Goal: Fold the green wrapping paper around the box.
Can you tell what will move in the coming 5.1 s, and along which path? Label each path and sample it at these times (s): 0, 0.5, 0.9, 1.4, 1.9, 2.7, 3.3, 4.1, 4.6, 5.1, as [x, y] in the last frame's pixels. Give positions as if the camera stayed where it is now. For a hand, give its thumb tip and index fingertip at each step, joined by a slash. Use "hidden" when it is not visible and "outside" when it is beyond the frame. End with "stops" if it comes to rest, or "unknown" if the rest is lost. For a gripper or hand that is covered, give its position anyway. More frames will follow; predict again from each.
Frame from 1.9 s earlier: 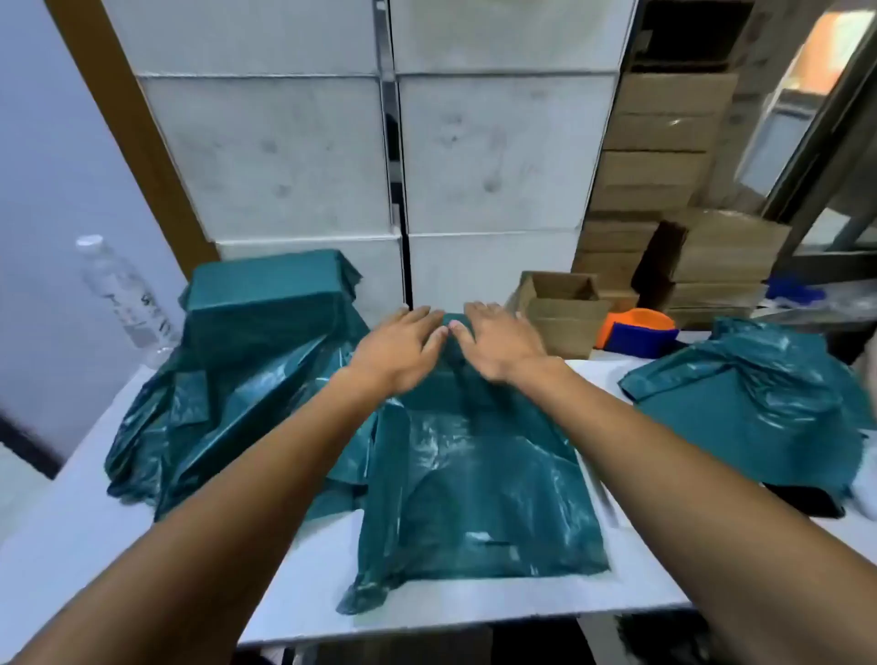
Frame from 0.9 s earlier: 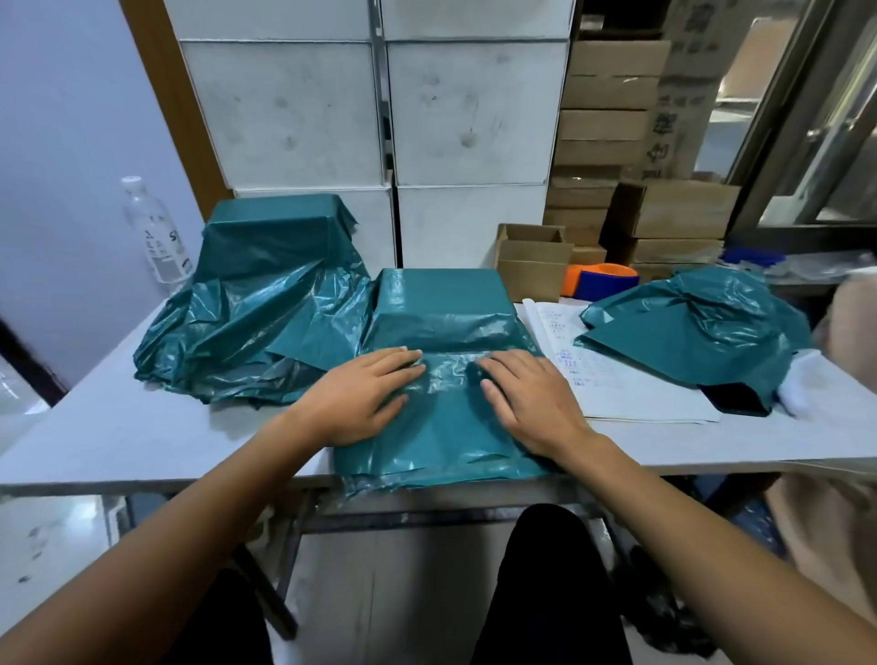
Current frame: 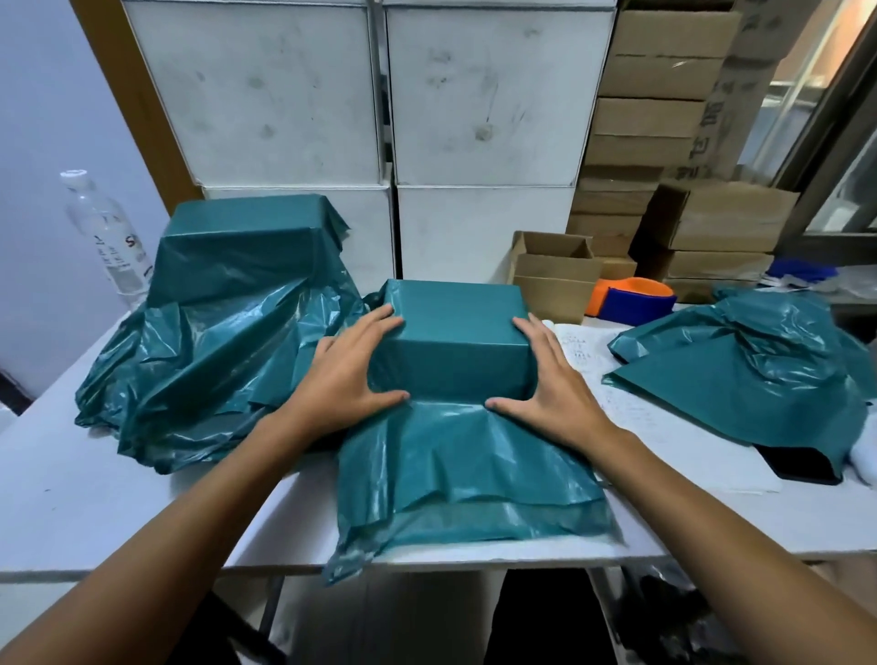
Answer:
box in green plastic wrapping: [455, 391] [460, 384] [458, 429] [460, 428] [465, 435] [469, 413] [476, 358] [477, 390] [467, 407] [454, 419]
left hand: [407, 394]/[398, 316] [403, 399]/[397, 320] [394, 436]/[394, 362] [388, 443]/[379, 363] [336, 484]/[379, 461] [351, 426]/[378, 416] [364, 354]/[369, 365] [377, 347]/[372, 362] [364, 345]/[363, 372] [357, 364]/[347, 327]
right hand: [489, 401]/[514, 317] [503, 396]/[517, 321] [508, 433]/[522, 354] [513, 439]/[530, 349] [598, 483]/[564, 464] [558, 470]/[536, 438] [564, 357]/[554, 338] [554, 351]/[557, 352] [557, 363]/[554, 383] [547, 377]/[563, 359]

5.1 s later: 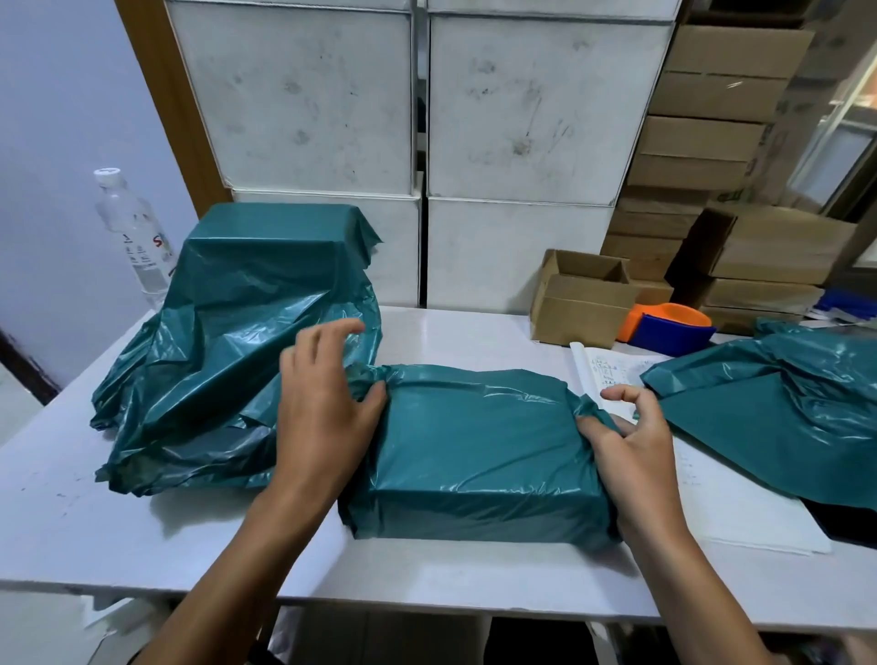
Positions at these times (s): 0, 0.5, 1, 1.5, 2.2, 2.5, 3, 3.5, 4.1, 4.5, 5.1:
box in green plastic wrapping: [477, 452] [481, 447] [472, 441] [472, 438] [475, 448] [480, 445] [470, 439] [472, 443] [479, 467] [494, 482] [481, 476]
left hand: [378, 387]/[371, 348] [396, 383]/[400, 352] [392, 401]/[392, 356] [385, 398]/[390, 365] [457, 377]/[473, 362] [459, 382]/[462, 361] [403, 377]/[433, 357] [397, 384]/[419, 363] [377, 385]/[403, 366] [402, 395]/[424, 356] [417, 416]/[437, 380]
right hand: [578, 412]/[597, 394] [575, 391]/[559, 420] [545, 408]/[518, 421] [549, 404]/[527, 396] [478, 368]/[471, 369] [481, 361]/[507, 397] [535, 368]/[518, 383] [544, 369]/[524, 388] [550, 384]/[531, 392] [627, 374]/[621, 346] [528, 412]/[537, 410]

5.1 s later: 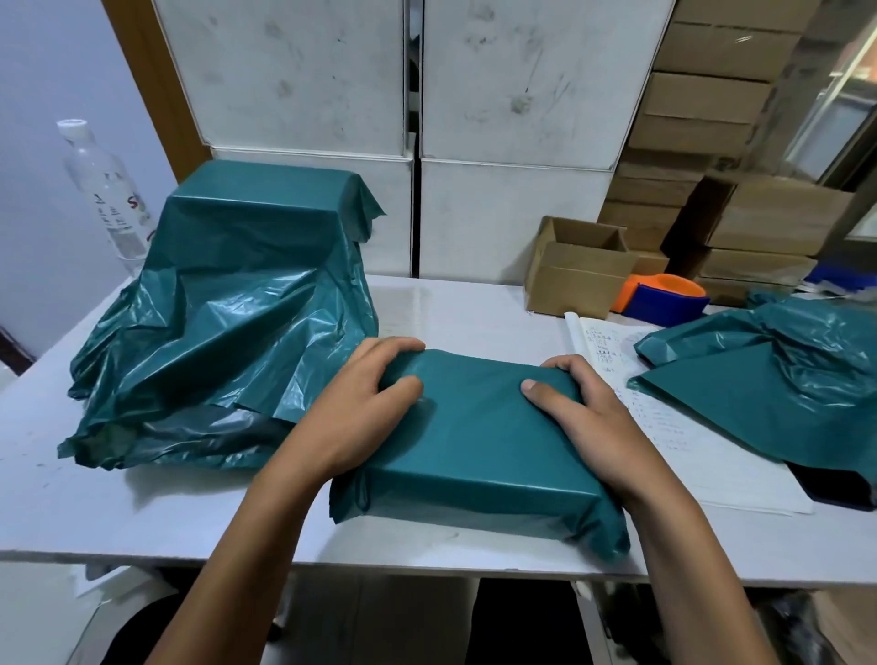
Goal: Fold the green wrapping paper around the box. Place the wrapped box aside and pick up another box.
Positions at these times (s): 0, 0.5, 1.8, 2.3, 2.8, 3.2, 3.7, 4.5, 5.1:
box in green plastic wrapping: [477, 441] [489, 446] [485, 473] [491, 493] [492, 411] [472, 329] [471, 312] [450, 259] [456, 245]
box in green plastic wrapping: [244, 299] [244, 299] [244, 299] [244, 299] [244, 299] [244, 299] [244, 299] [244, 299] [255, 281]
left hand: [412, 381]/[432, 346] [479, 377]/[489, 353] [407, 395]/[444, 371] [400, 443]/[429, 401] [412, 368]/[435, 341] [398, 298]/[419, 273] [427, 279]/[432, 250] [431, 313]/[438, 282] [139, 200]/[162, 212]
right hand: [525, 379]/[534, 377] [506, 372]/[502, 344] [545, 388]/[540, 388] [581, 435]/[557, 405] [563, 362]/[548, 362] [533, 283]/[532, 276] [490, 354]/[494, 321] [472, 286]/[475, 264] [336, 224]/[353, 193]

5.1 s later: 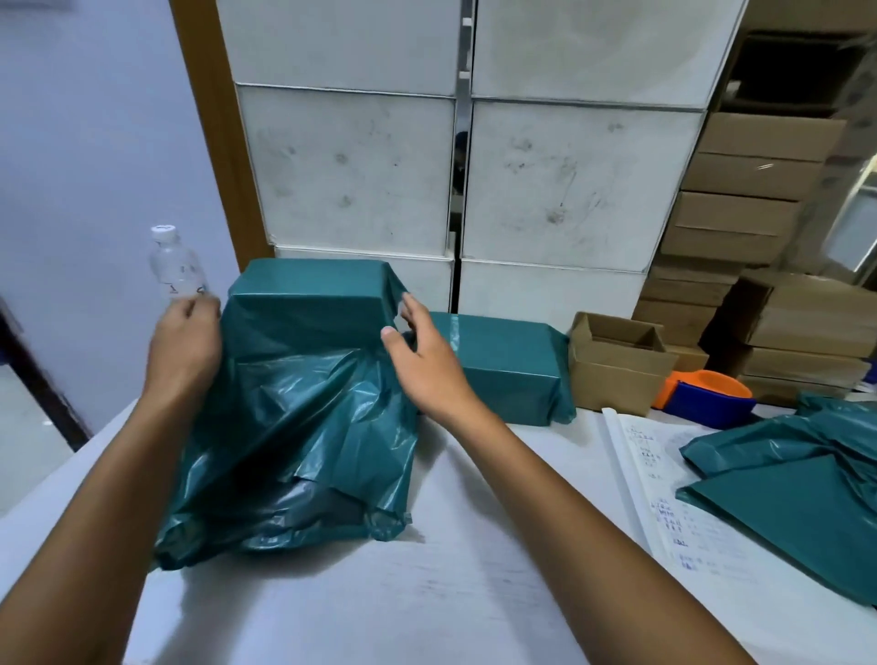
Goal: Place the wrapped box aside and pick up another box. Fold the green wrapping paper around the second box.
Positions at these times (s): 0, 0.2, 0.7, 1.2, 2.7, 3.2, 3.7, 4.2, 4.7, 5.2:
box in green plastic wrapping: [304, 377] [303, 377] [456, 458] [494, 495] [498, 514] [510, 445] [506, 442] [500, 466] [493, 475] [494, 489]
left hand: [212, 301]/[228, 308] [227, 298]/[248, 310] [366, 398]/[375, 359] [435, 481]/[442, 414] [368, 611]/[375, 604] [409, 383]/[426, 385] [417, 375]/[424, 390] [425, 393]/[441, 399] [413, 402]/[392, 427] [408, 418]/[405, 410]
right hand: [383, 325]/[399, 294] [368, 308]/[378, 286] [568, 389]/[562, 357] [570, 465]/[569, 437] outside/[604, 651] [624, 413]/[606, 398] [608, 394]/[587, 383] [610, 398]/[587, 405] [579, 421]/[593, 458] [575, 429]/[593, 436]

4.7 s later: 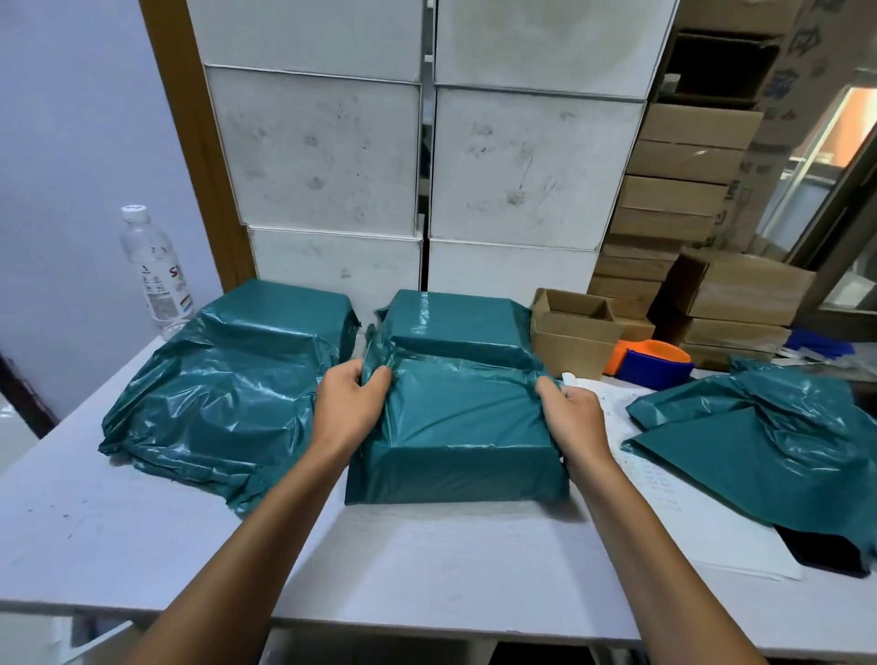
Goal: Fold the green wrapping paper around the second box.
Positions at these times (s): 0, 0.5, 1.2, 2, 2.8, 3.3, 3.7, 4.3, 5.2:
box in green plastic wrapping: [459, 432] [461, 446] [472, 433] [471, 453] [467, 448] [465, 450] [465, 452] stops
left hand: [385, 370]/[367, 392] [381, 386]/[378, 378] [491, 415]/[479, 382] [491, 418]/[474, 380] [418, 395]/[431, 384] [411, 401]/[424, 398] [404, 395]/[422, 399] [397, 390]/[420, 398] [437, 391]/[450, 373]
right hand: [535, 383]/[546, 413] [532, 391]/[548, 396] [533, 368]/[538, 357] [476, 371]/[481, 403] [507, 388]/[492, 389] [510, 393]/[492, 396] [510, 392]/[490, 396] [510, 393]/[492, 399] [485, 397]/[478, 377]

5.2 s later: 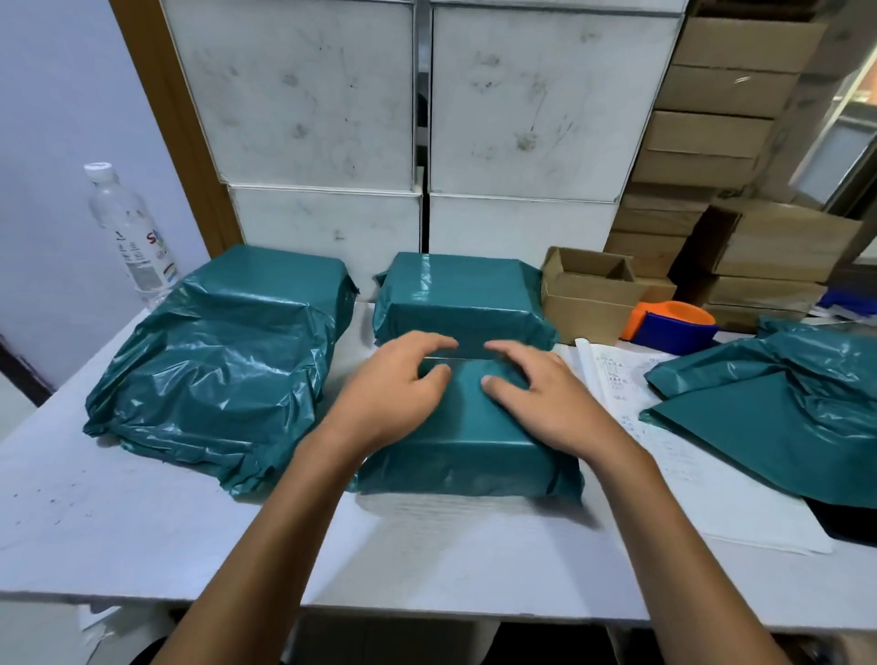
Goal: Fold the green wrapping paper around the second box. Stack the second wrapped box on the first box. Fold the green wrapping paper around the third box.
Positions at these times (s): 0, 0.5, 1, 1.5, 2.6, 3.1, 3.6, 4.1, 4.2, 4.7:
box in green plastic wrapping: [466, 431] [469, 429] [466, 431] [466, 429] [463, 247] stops
box in green plastic wrapping: [233, 354] [233, 354] [233, 354] [233, 354] [233, 354] [237, 374] [303, 454] [421, 452] [442, 450] [451, 461]
left hand: [441, 362]/[454, 342] [432, 374]/[443, 365] [389, 352]/[399, 330] [391, 386]/[395, 347] [344, 175]/[340, 160] [289, 310]/[286, 297] [318, 400]/[326, 373] [370, 407]/[366, 355] [389, 413]/[387, 352] [291, 593]/[337, 514]
right hand: [493, 368]/[485, 345] [504, 374]/[502, 371] [553, 359]/[555, 338] [536, 400]/[535, 363] [549, 204]/[566, 191] [503, 440]/[495, 423] [392, 401]/[394, 389] [503, 391]/[478, 399] [526, 382]/[498, 393] [620, 513]/[579, 480]

